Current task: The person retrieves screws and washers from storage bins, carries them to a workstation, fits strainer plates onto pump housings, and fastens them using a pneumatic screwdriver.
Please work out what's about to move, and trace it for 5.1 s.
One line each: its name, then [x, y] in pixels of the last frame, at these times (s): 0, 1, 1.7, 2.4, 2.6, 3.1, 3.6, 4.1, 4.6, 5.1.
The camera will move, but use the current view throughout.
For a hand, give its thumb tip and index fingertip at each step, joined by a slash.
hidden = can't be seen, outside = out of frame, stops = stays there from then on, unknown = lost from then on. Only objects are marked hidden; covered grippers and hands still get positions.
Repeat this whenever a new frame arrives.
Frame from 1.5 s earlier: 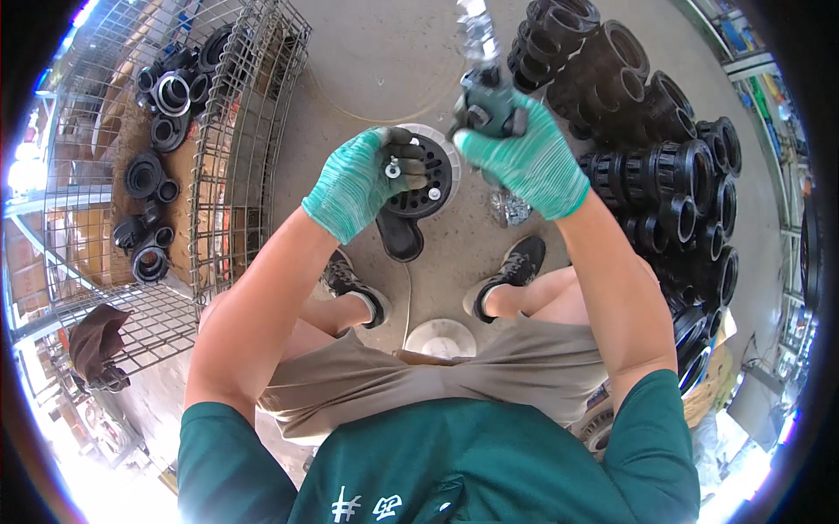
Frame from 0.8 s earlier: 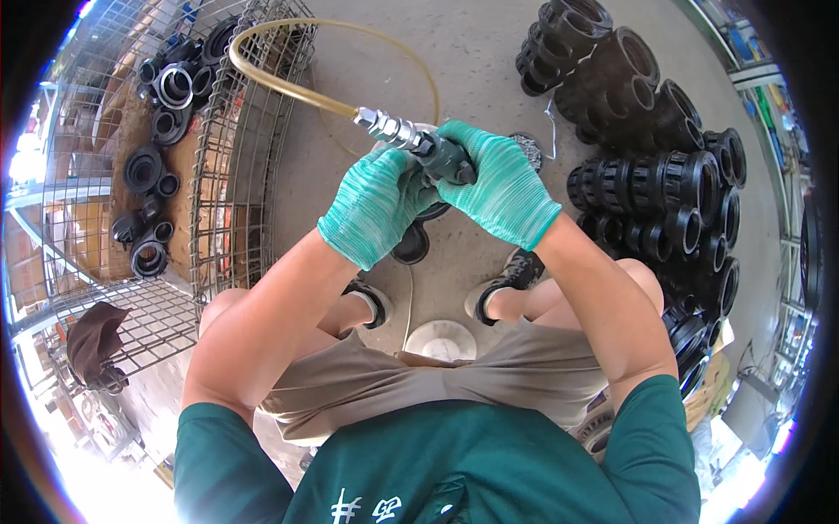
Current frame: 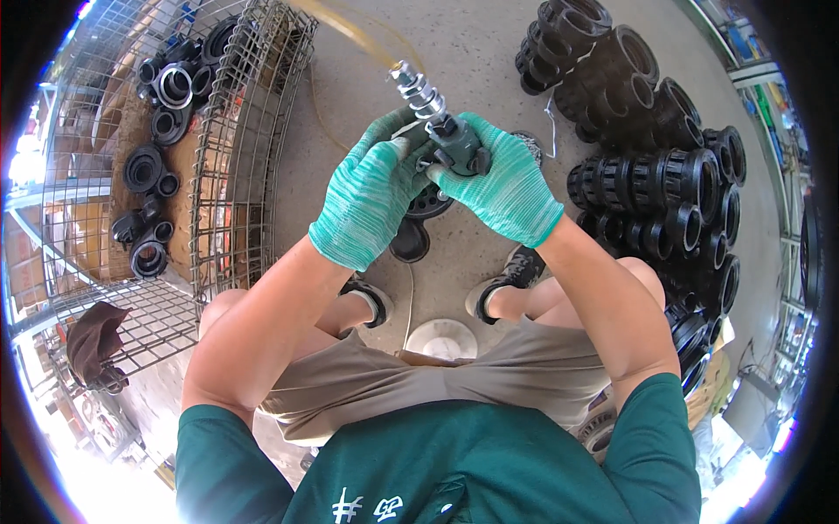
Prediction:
green pneumatic screwdriver: [456, 144] [466, 154] [506, 68] [470, 80] [452, 90] [423, 105] [379, 158] stops
silver screw with washer: hidden [422, 152] [371, 163] [375, 170] [388, 179] [388, 186] hidden hidden hidden hidden
left hand: [404, 140]/[424, 114] [414, 164]/[416, 147] [371, 171]/[368, 163] [375, 174]/[373, 163] [381, 184]/[379, 172] [381, 190]/[382, 176] [414, 182]/[402, 144] [415, 197]/[403, 159] [417, 196]/[407, 163] [413, 193]/[402, 169]
right hand: [434, 175]/[441, 138] [434, 159]/[431, 139] [519, 19]/[508, 21] [456, 49]/[459, 41] [423, 82]/[433, 64] [382, 127]/[387, 94] [347, 190]/[336, 137] [348, 192]/[336, 159] [348, 194]/[337, 163] [348, 189]/[333, 157]

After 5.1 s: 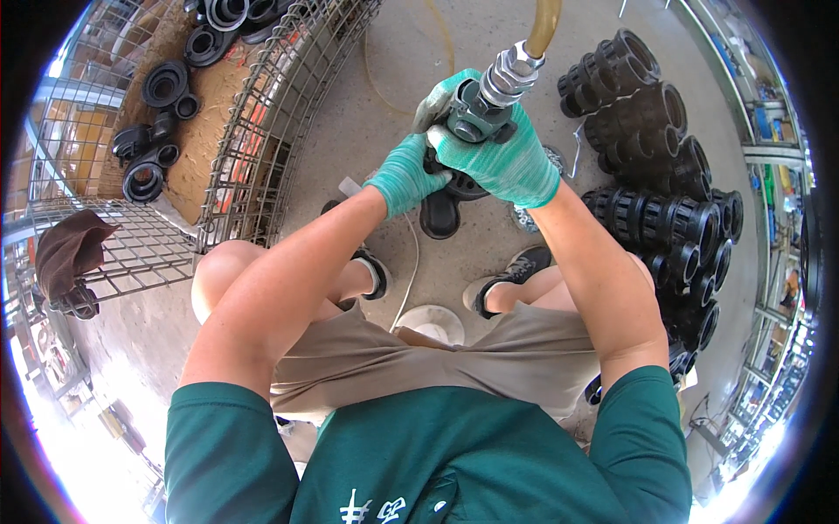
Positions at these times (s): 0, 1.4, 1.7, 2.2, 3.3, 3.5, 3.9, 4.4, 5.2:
green pneumatic screwdriver: [475, 118] [567, 74] [550, 77] [535, 79] [571, 141] [564, 141] [552, 154] [557, 154] [554, 147]
left hand: [456, 172]/[450, 148] [441, 162]/[441, 146] stops
right hand: [435, 142]/[431, 107] [527, 72]/[533, 47] [518, 74]/[526, 53] [496, 86]/[501, 67] [527, 143]/[536, 112] [523, 146]/[530, 117] [507, 163]/[511, 137] [512, 163]/[515, 136] [511, 160]/[514, 128]

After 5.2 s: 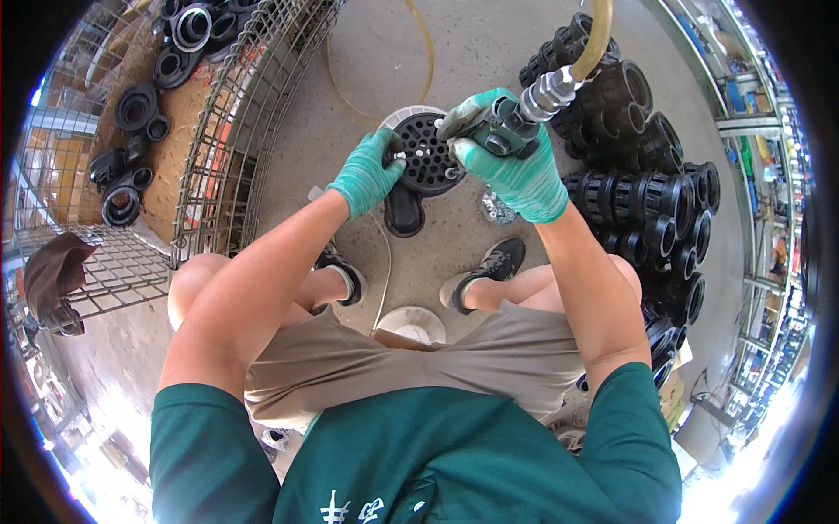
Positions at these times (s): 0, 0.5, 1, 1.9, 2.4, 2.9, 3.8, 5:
green pneumatic screwdriver: [502, 131] [557, 101] [572, 95] [580, 92] [543, 86] [505, 77] [405, 106] [408, 105]
left hand: [402, 162]/[399, 144] [436, 178]/[449, 165] [435, 170]/[446, 148] [411, 124]/[416, 112] [394, 162]/[390, 147] [405, 171]/[397, 131] [410, 175]/[405, 135] [406, 176]/[403, 134]
right hand: [460, 149]/[459, 117] [518, 103]/[524, 76] [530, 97]/[539, 69] [539, 94]/[548, 73] [506, 81]/[515, 60] [466, 77]/[474, 47] [371, 130]/[365, 100] [377, 130]/[372, 103]

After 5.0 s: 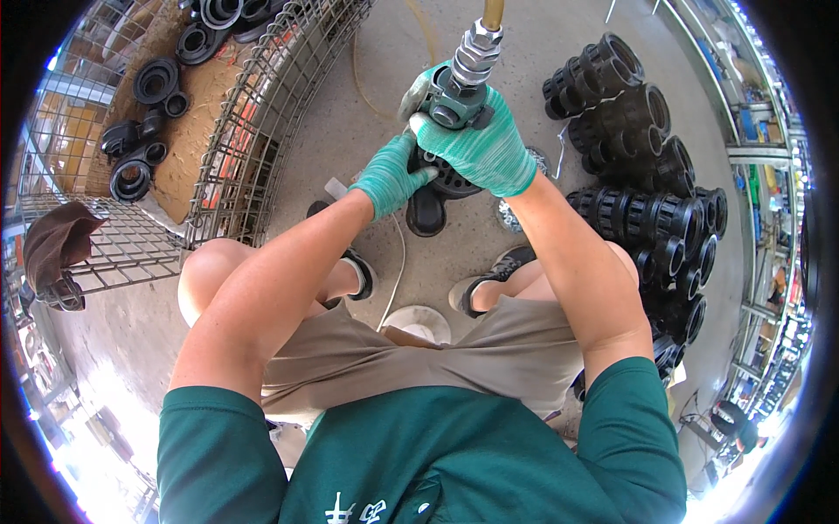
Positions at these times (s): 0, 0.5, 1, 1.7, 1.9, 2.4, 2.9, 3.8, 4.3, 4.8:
green pneumatic screwdriver: [452, 105] [471, 92] [565, 93] [593, 97] [604, 99] [630, 122] [637, 126] [634, 123] [638, 121] [649, 124]
left hand: [431, 175]/[431, 133] [433, 172]/[429, 140] [423, 159]/[421, 142] [421, 156]/[424, 140] [426, 159]/[439, 135] [460, 177]/[474, 164] [408, 144]/[417, 126] [414, 154]/[411, 144] [424, 152]/[423, 137] [452, 129]/[450, 116]
right hand: [418, 126]/[416, 98] [430, 113]/[430, 81] [523, 94]/[531, 73] [558, 89]/[568, 70] [571, 94]/[581, 75] [594, 114]/[607, 97] [609, 116]/[622, 104] [610, 113]/[624, 101] [615, 110]/[627, 98] [630, 111]/[644, 99]

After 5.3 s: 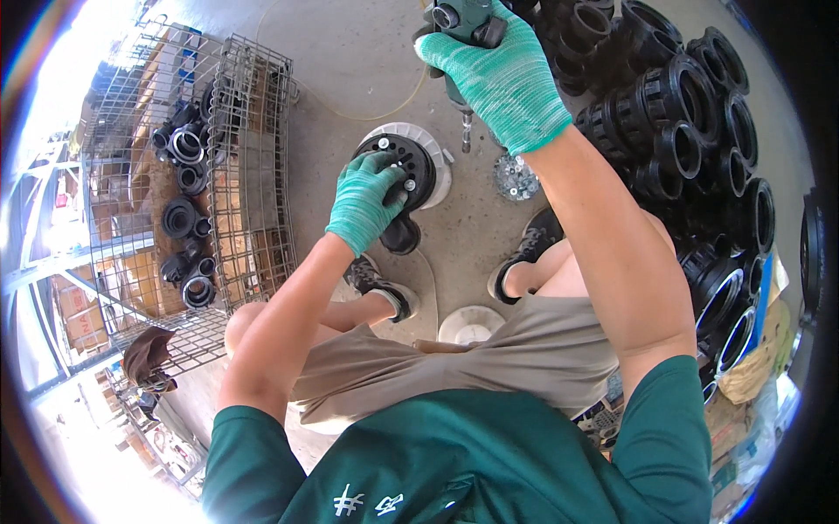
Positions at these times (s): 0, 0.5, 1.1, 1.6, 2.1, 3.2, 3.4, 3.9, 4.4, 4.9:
green pneumatic screwdriver: [461, 33] [464, 107] [469, 206] [452, 226] stops
black pump housing with strainer plate: [396, 182] [395, 181] [395, 181] [400, 178] [397, 175] [487, 170] [577, 43] outside outside outside
left hand: [401, 191]/[404, 173] [405, 191]/[412, 174] [412, 195]/[413, 179] [424, 200]/[404, 143] [389, 183]/[380, 118] [334, 242]/[336, 154] [324, 194]/[325, 144] [316, 179]/[310, 143] [326, 185]/[321, 149] [330, 188]/[326, 149]
right hand: [424, 41]/[428, 13] [436, 93]/[445, 87] [462, 220]/[475, 200] [450, 236]/[446, 225] [407, 236]/[405, 222] [488, 229]/[499, 166] [584, 57]/[572, 20] outside outside outside

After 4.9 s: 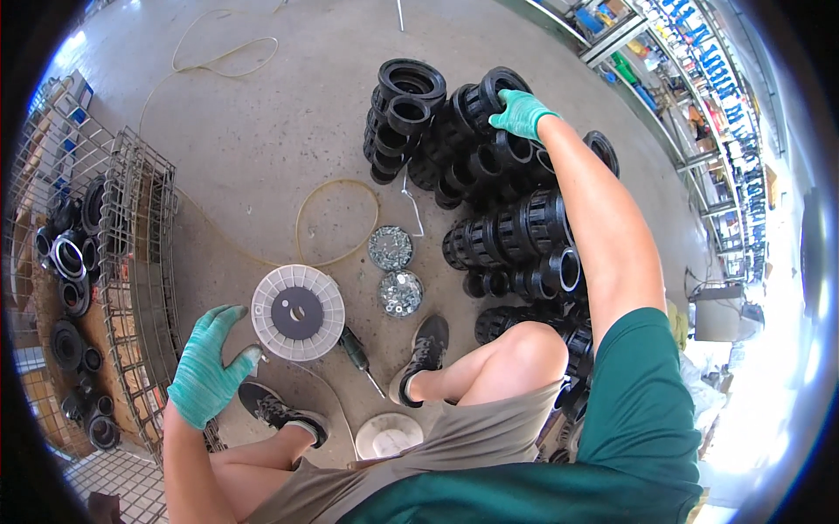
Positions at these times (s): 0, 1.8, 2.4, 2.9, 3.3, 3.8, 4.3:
black pump housing without strainer: [94, 214] [91, 224] [84, 246] [63, 299] [305, 321] stops
left hand: [255, 355]/[241, 312] [101, 281]/[93, 263] [83, 268]/[65, 241] unknown
right hand: [492, 119]/[501, 98] [370, 339]/[362, 313] [379, 348]/[369, 320] [317, 326]/[303, 279] [330, 246]/[310, 265] [276, 297]/[288, 271] [300, 297]/[288, 262]

